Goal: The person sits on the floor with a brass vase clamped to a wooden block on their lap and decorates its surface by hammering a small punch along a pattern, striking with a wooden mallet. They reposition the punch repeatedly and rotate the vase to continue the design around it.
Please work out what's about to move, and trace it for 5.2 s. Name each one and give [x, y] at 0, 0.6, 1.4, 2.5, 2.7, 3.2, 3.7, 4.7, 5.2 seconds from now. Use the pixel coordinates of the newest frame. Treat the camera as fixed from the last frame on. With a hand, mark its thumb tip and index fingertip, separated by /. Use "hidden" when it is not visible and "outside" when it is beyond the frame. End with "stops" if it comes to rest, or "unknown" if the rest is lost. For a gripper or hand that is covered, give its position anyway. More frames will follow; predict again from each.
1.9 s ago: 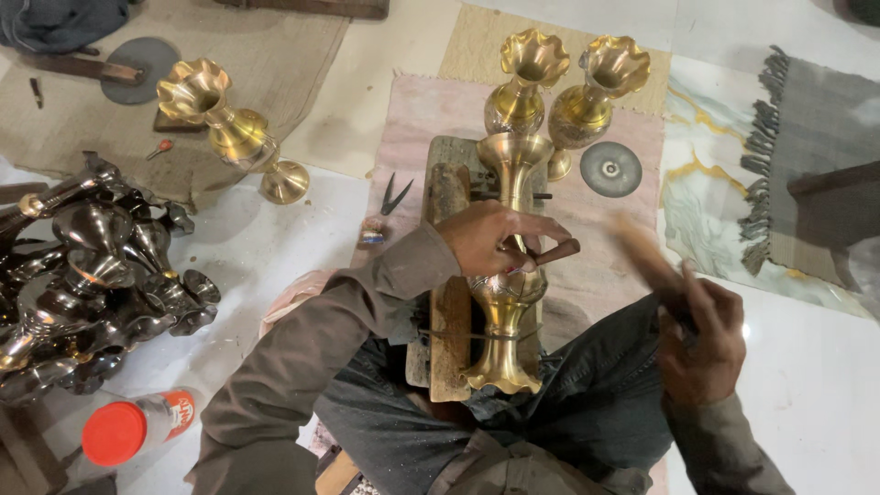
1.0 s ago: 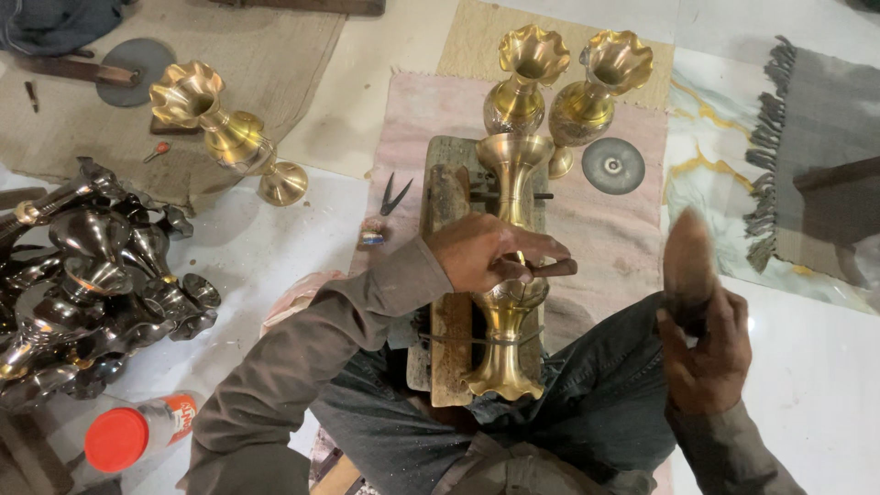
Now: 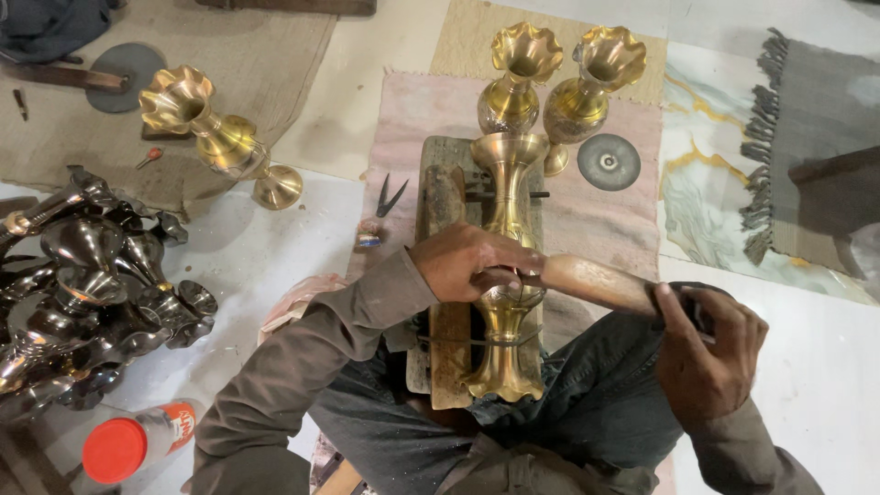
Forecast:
wooden mallet stick: [626, 292] [686, 322] [584, 249] [562, 157] [558, 162] [553, 150] [546, 182] [546, 166] [543, 158]
small metal punch with red band: [523, 279] [527, 283] [507, 225] [489, 223] [485, 222] [486, 227] [480, 229] stops
left hand: [503, 289]/[545, 267] [504, 289]/[542, 267] [510, 242]/[504, 195] [491, 242]/[481, 196] [488, 242]/[473, 196] [491, 245]/[476, 197] [487, 250]/[464, 203] [489, 249]/[467, 204] [485, 253]/[459, 209]
right hand: [670, 319]/[680, 293] [670, 323]/[674, 297] [625, 280]/[606, 237] [613, 193]/[583, 146] [608, 188]/[575, 141] [606, 190]/[575, 143] [610, 187]/[569, 149] [610, 191]/[573, 146] [614, 188]/[569, 157]

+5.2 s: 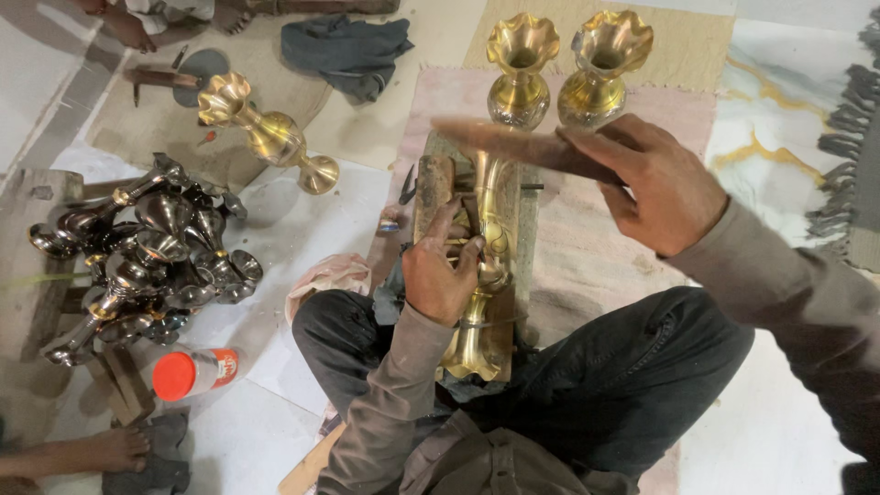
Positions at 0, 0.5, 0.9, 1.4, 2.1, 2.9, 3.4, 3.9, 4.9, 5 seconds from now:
wooden mallet stick: [539, 150] [551, 177] [539, 149] [542, 145] [546, 169] [563, 196] [543, 185] [538, 199] [552, 221] [582, 235]
small metal punch with red band: [473, 223] [473, 223] [472, 223] [473, 225] [474, 237] [474, 243] [477, 247] [477, 247] [483, 264] [482, 285]
left hand: [478, 243]/[457, 199] [480, 245]/[458, 204] [476, 243]/[456, 199] [476, 245]/[459, 200] [470, 258]/[462, 210] [474, 258]/[466, 218] [474, 264]/[468, 222] [474, 268]/[468, 231] [482, 278]/[478, 249] [485, 278]/[479, 249]
right hand: [616, 182]/[564, 149] [622, 184]/[569, 147] [620, 176]/[566, 135] [631, 176]/[569, 146] [615, 205]/[580, 151] [630, 213]/[568, 172] [613, 222]/[574, 166] [619, 226]/[568, 183] [622, 243]/[574, 209] [627, 247]/[576, 217]

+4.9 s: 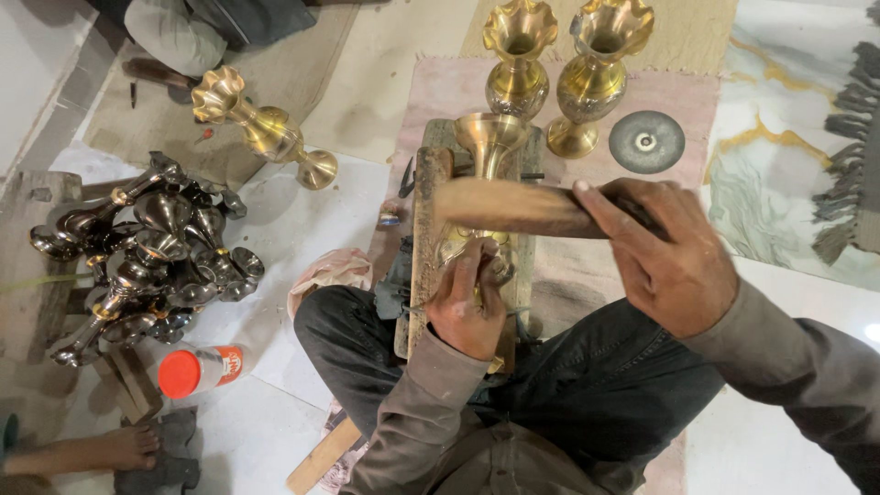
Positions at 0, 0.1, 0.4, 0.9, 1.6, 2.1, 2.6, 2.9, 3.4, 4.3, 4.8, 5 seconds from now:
wooden mallet stick: [553, 210] [583, 224] [565, 241] [573, 241] [594, 245] [542, 359] [495, 371] [541, 341] [528, 369] [541, 314] [550, 310] [562, 303]
small metal punch with red band: [484, 256] [483, 277] [481, 283] [484, 286] [448, 293] [410, 298] [428, 306] [466, 318] [446, 312] [555, 308] [569, 306] [583, 307]
left hand: [483, 270]/[479, 241] [487, 270]/[480, 241] [490, 270]/[483, 250] [493, 274]/[484, 251] [464, 275]/[455, 271] [415, 299]/[408, 283] [423, 300]/[425, 280] [466, 317]/[455, 291] [442, 311]/[437, 285] [555, 328]/[543, 296] [564, 329]/[558, 294] [571, 328]/[567, 294]
right hand: [625, 231]/[575, 198] [630, 235]/[577, 205] [628, 252]/[582, 215] [637, 255]/[586, 225] [656, 278]/[625, 232] [523, 367]/[534, 327] [505, 382]/[512, 353] [504, 358]/[504, 333] [513, 362]/[522, 346] [516, 329]/[520, 294] [537, 313]/[512, 292] [537, 307]/[531, 282]

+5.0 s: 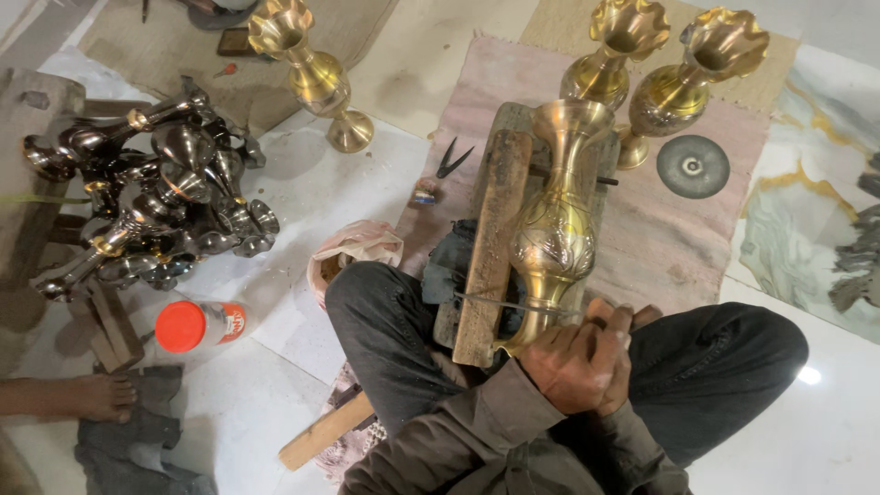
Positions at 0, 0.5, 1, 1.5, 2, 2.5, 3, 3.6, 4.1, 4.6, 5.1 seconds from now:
wooden mallet stick: [601, 313] [606, 319] [596, 312] [604, 309] [549, 328] [566, 353] [563, 361] [757, 288] [656, 263] [669, 233] [673, 181]
small metal punch with red band: [637, 322] [659, 341] [672, 342] [665, 326] [510, 342] [516, 283] [496, 282] [516, 241] [561, 219] stops
left hand: [619, 341]/[622, 306] [642, 346]/[641, 323] [655, 353]/[657, 325] [653, 341]/[651, 312] [512, 337]/[526, 330] [522, 289]/[521, 275] [495, 286]/[504, 276] [536, 238]/[532, 220] [558, 237]/[572, 184] stops
right hand: [575, 313]/[571, 288] [584, 330]/[587, 323] [602, 329]/[598, 333] [582, 325]/[585, 339] [552, 358]/[571, 327] [556, 361]/[570, 332] [550, 370]/[565, 348] [735, 309]/[738, 263] [684, 314]/[683, 249] [716, 270]/[691, 215] [713, 232]/[700, 162]

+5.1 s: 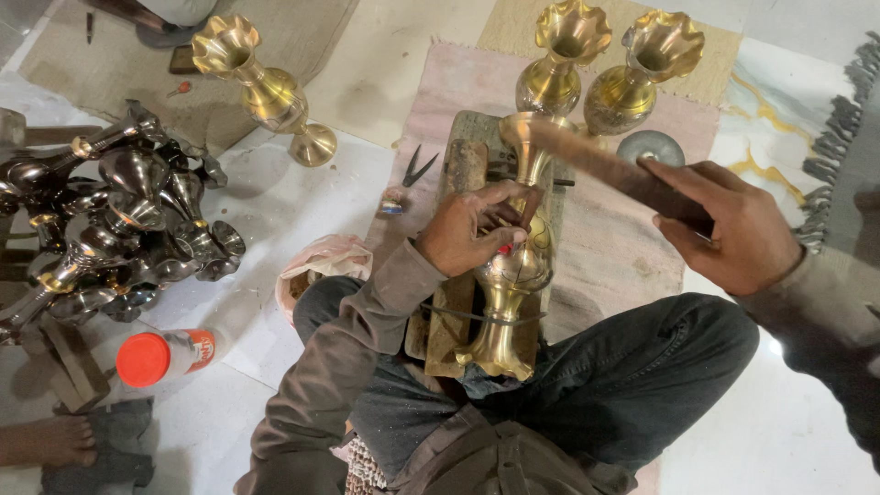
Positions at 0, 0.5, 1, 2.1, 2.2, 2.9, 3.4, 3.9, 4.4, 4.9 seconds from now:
wooden mallet stick: [626, 179] [596, 163] [593, 150] [566, 127] [559, 138] [545, 158] [584, 179] [579, 196] [594, 262] [618, 238]
small metal punch with red band: [524, 220] [519, 212] [512, 208] [502, 220] [502, 221] [488, 233] [487, 239] [488, 246] [538, 227] [540, 227]
left hand: [521, 235]/[527, 187] [518, 232]/[520, 191] [519, 227]/[512, 185] [501, 235]/[494, 203] [501, 231]/[490, 198] [498, 246]/[480, 214] [494, 249]/[479, 221] [498, 257]/[484, 237] [531, 246]/[545, 197] [533, 245]/[546, 193]
right hand: [667, 226]/[649, 160] [645, 205]/[624, 142] [634, 189]/[605, 132] [629, 173]/[605, 106] [624, 180]/[594, 117] [614, 184]/[560, 135] [604, 180]/[551, 156] [633, 207]/[584, 171] [610, 295]/[606, 247] [652, 273]/[638, 224]

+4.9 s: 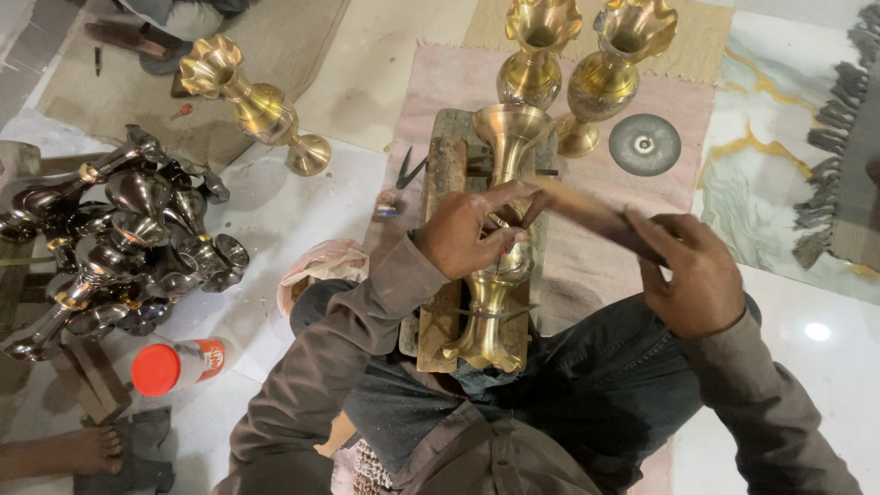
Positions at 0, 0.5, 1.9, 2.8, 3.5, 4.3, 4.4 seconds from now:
wooden mallet stick: [608, 224] [615, 216] [682, 269] [695, 306] [619, 315] [665, 354] [616, 330]
small metal punch with red band: [528, 219] [540, 221] [558, 247] [562, 260] [559, 272] [555, 283] [554, 281]
left hand: [522, 237]/[531, 184] [527, 241]/[546, 199] [532, 256]/[586, 228] [535, 267]/[590, 247] [528, 261]/[585, 258] [520, 266]/[581, 277] [519, 269]/[574, 274]
right hand: [645, 257]/[627, 209] [649, 264]/[639, 205] [638, 318]/[685, 277] [640, 336]/[686, 311] [616, 351]/[637, 317] [629, 361]/[669, 346] [608, 363]/[635, 332]

